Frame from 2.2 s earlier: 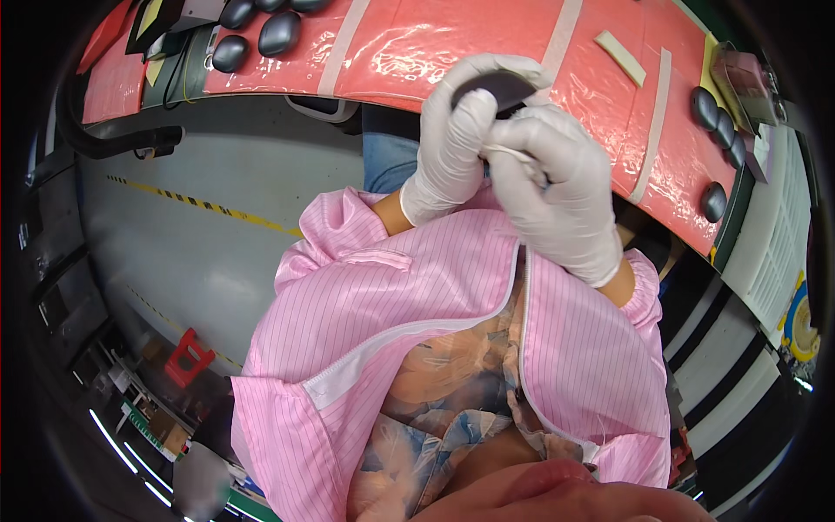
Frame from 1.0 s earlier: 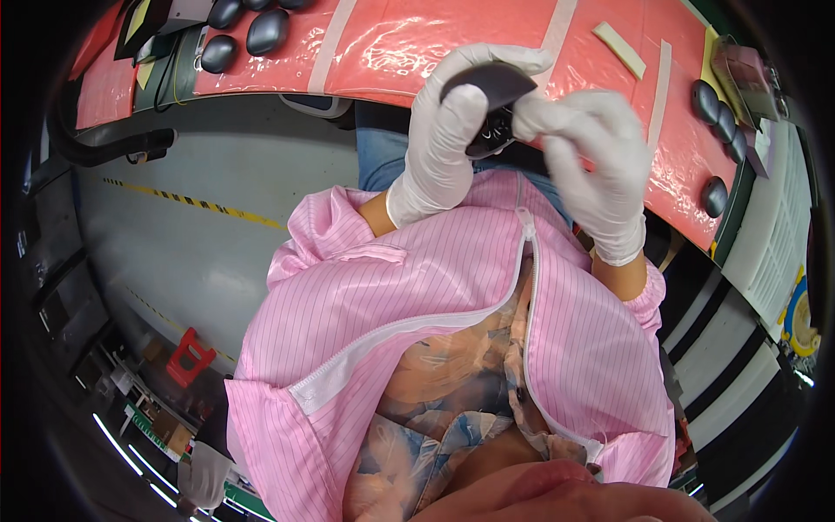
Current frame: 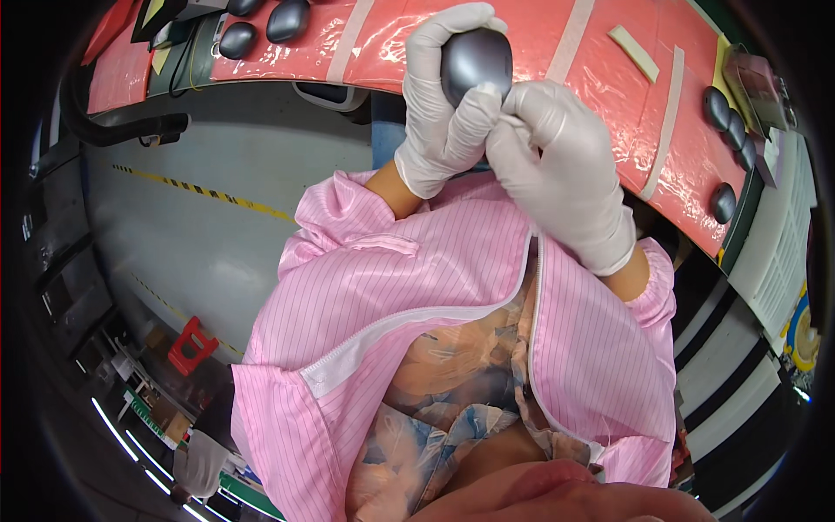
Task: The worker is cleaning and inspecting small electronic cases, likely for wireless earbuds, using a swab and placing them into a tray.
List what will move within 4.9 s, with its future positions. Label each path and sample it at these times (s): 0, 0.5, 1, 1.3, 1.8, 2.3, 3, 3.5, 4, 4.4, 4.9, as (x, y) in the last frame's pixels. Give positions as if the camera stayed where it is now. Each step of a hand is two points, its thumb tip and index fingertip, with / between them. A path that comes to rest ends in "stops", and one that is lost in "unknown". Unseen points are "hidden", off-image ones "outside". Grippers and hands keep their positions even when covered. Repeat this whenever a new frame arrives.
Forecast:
dark gray earbud case: (475, 65) (483, 75) (496, 63) (507, 67) (514, 68) (515, 68) (512, 48) (509, 49) (515, 59) (512, 58) outside
white cleaning cloth: (511, 120) (542, 111) (530, 109) (537, 110) (540, 115) (541, 110) (531, 103) (522, 104) (538, 109) (565, 105) (566, 71)
left hand: (504, 79)/(478, 5) (425, 29)/(503, 32) (513, 68)/(501, 34) (529, 80)/(500, 29) (539, 85)/(508, 38) (538, 86)/(506, 39) (520, 49)/(508, 23) (489, 32)/(506, 17) (527, 62)/(519, 31) (526, 63)/(517, 27) outside
right hand: (514, 118)/(506, 104) (553, 126)/(550, 105) (521, 114)/(522, 115) (516, 115)/(516, 111) (523, 117)/(521, 111) (522, 116)/(521, 109) (515, 115)/(518, 96) (522, 111)/(520, 99) (527, 104)/(522, 100) (558, 105)/(557, 91) (569, 89)/(567, 72)

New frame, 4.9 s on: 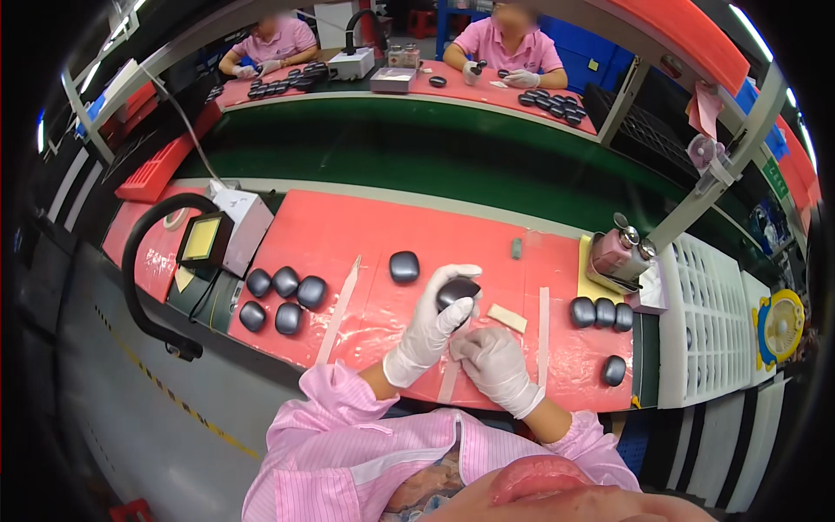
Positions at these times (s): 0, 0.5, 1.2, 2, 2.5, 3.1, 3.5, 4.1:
dark gray earbud case: (457, 296) (458, 283) (452, 288) (462, 282) (441, 314) (238, 378) (233, 362) (252, 374)
white cleaning cloth: (462, 346) (454, 330) (447, 337) (460, 327) stops
left hand: (468, 303)/(471, 275) (462, 273)/(472, 267) (458, 278)/(465, 270) (473, 273)/(481, 266) (445, 314)/(459, 287) (217, 375)/(236, 368) (217, 351)/(229, 354) (234, 361)/(247, 366)
right hand: (466, 357)/(462, 347) (461, 343)/(453, 324) (461, 347)/(456, 338) (477, 329)/(473, 318) (491, 300)/(485, 293) (495, 302)/(486, 296) (506, 303)/(497, 295) (571, 355)/(549, 342)

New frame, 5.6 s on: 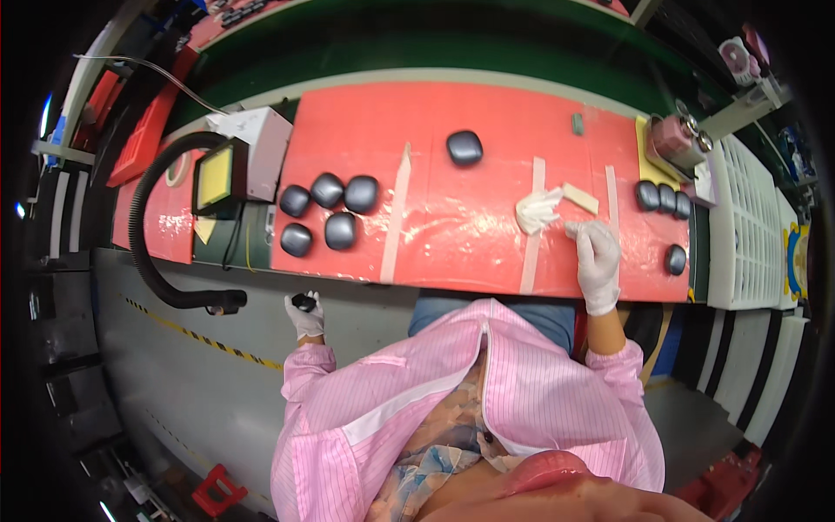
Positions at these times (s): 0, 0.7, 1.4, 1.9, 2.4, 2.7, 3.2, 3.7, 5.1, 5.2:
dark gray earbud case: (304, 303) (463, 250) (287, 290) (319, 296) (482, 249) (496, 266) (489, 277) (495, 294) (481, 269) (489, 269)
white cleaning cloth: (538, 210) (540, 223) (528, 214) (712, 133) (627, 194) (529, 255) (526, 271) (508, 296) (501, 295) (510, 294)
left hand: (285, 294)/(303, 290) (442, 214)/(492, 229) (268, 284)/(283, 278) (291, 287)/(321, 274) (448, 211)/(506, 219) (471, 229)/(516, 235) (459, 239)/(513, 243) (474, 282)/(509, 252) (482, 281)/(482, 229) (476, 269)/(489, 229)
right hand: (584, 234)/(574, 231) (549, 212)/(547, 204) (529, 222)/(532, 200) (706, 133)/(705, 124) (637, 196)/(630, 177) (542, 269)/(526, 258) (535, 284)/(524, 279) (541, 284)/(529, 277) (500, 300)/(494, 295) (512, 295)/(501, 287)

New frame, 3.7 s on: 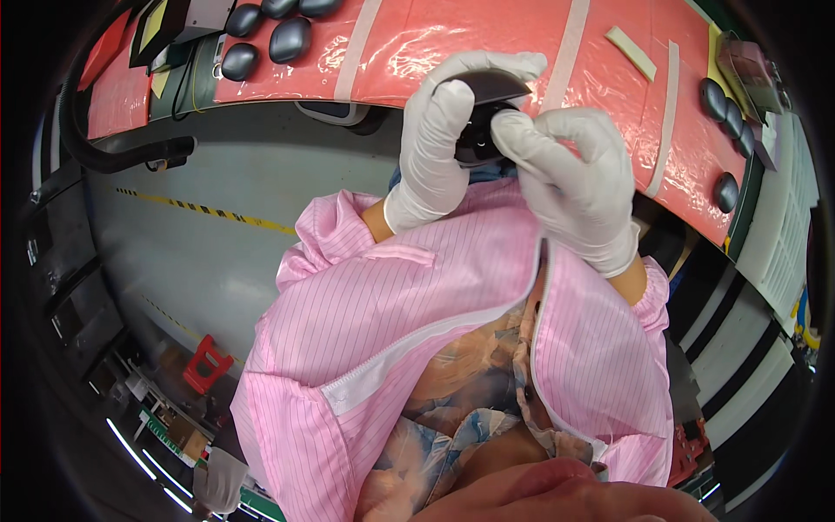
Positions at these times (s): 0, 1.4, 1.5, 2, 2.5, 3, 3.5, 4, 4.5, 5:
dark gray earbud case: (485, 115) (463, 70) (479, 76) (487, 82) (515, 105) (510, 95) (529, 117) (526, 117) (545, 115) (679, 66)
white cleaning cloth: (509, 128) (499, 122) (515, 124) (577, 102) (546, 98) (534, 84) (613, 82) stops
left hand: (442, 73)/(518, 66) (461, 81)/(474, 19) (454, 64)/(488, 24) (422, 33)/(511, 48) (473, 43)/(543, 85) (455, 38)/(519, 72) (512, 84)/(569, 99) (485, 60)/(564, 93) (555, 151)/(549, 44) (553, 103)/(547, 51)
right hand: (563, 127)/(547, 104) (495, 133)/(485, 122) (516, 129)/(499, 113) (576, 116)/(571, 88) (573, 101)/(551, 86) (564, 95)/(544, 77) (549, 156)/(553, 62) (534, 161)/(567, 54) (575, 141)/(631, 72) (681, 67)/(694, 58)

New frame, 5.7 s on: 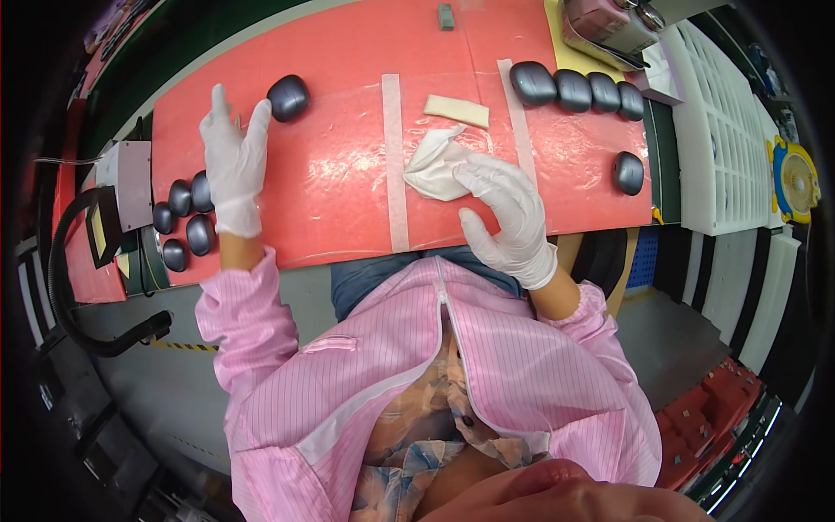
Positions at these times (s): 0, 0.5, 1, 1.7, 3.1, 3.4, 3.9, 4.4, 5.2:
dark gray earbud case: (288, 98) (322, 98) (356, 242) (362, 278) (238, 340) (272, 350) (293, 326) (300, 339) (360, 248)
white cleaning cloth: (437, 164) (437, 164) (437, 164) (437, 164) (271, 325) (309, 301) (365, 284) (380, 258) (439, 162)
left hand: (262, 112)/(235, 99) (331, 110)/(301, 77) (352, 244)/(357, 184) (405, 277)/(389, 239) (196, 309)/(238, 284) (228, 294)/(290, 276) (252, 267)/(334, 247) (261, 282)/(348, 256) (310, 228)/(378, 195)
right hand: (472, 202)/(467, 163) (483, 188)/(467, 171) (396, 247)/(385, 185) (404, 247)/(377, 206) (305, 309)/(277, 318) (353, 303)/(313, 318) (380, 274)/(360, 289) (398, 251)/(376, 265) (640, 73)/(641, 50)

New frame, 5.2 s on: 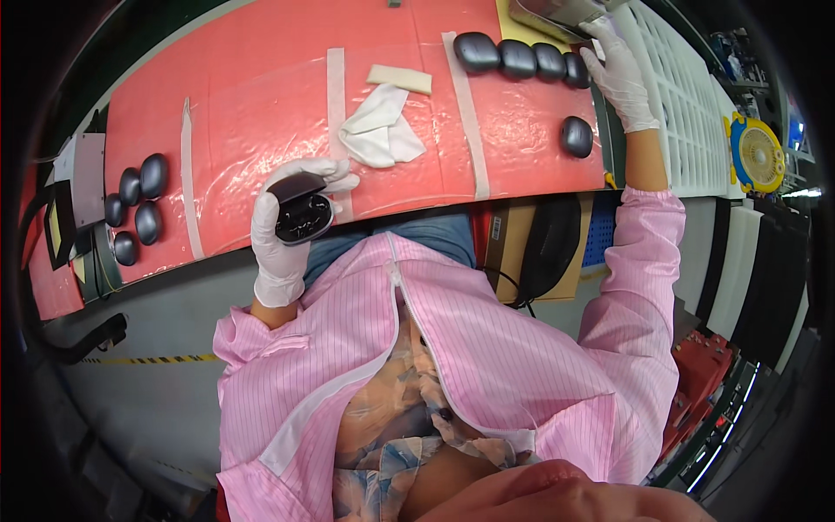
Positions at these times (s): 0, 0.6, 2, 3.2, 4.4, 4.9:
dark gray earbud case: (301, 209) (294, 203) (287, 204) (323, 207) hidden hidden
black tweezers: hidden (574, 98) (565, 37) (464, 193) hidden hidden
left hand: (252, 194)/(321, 163) (243, 194)/(315, 166) (237, 196)/(303, 163) (256, 259)/(316, 127) unknown
right hand: (587, 44)/(588, 23) (583, 94)/(583, 90) (562, 33)/(556, 33) (470, 192)/(480, 177) (370, 31)/(360, 0) (373, 52)/(358, 40)

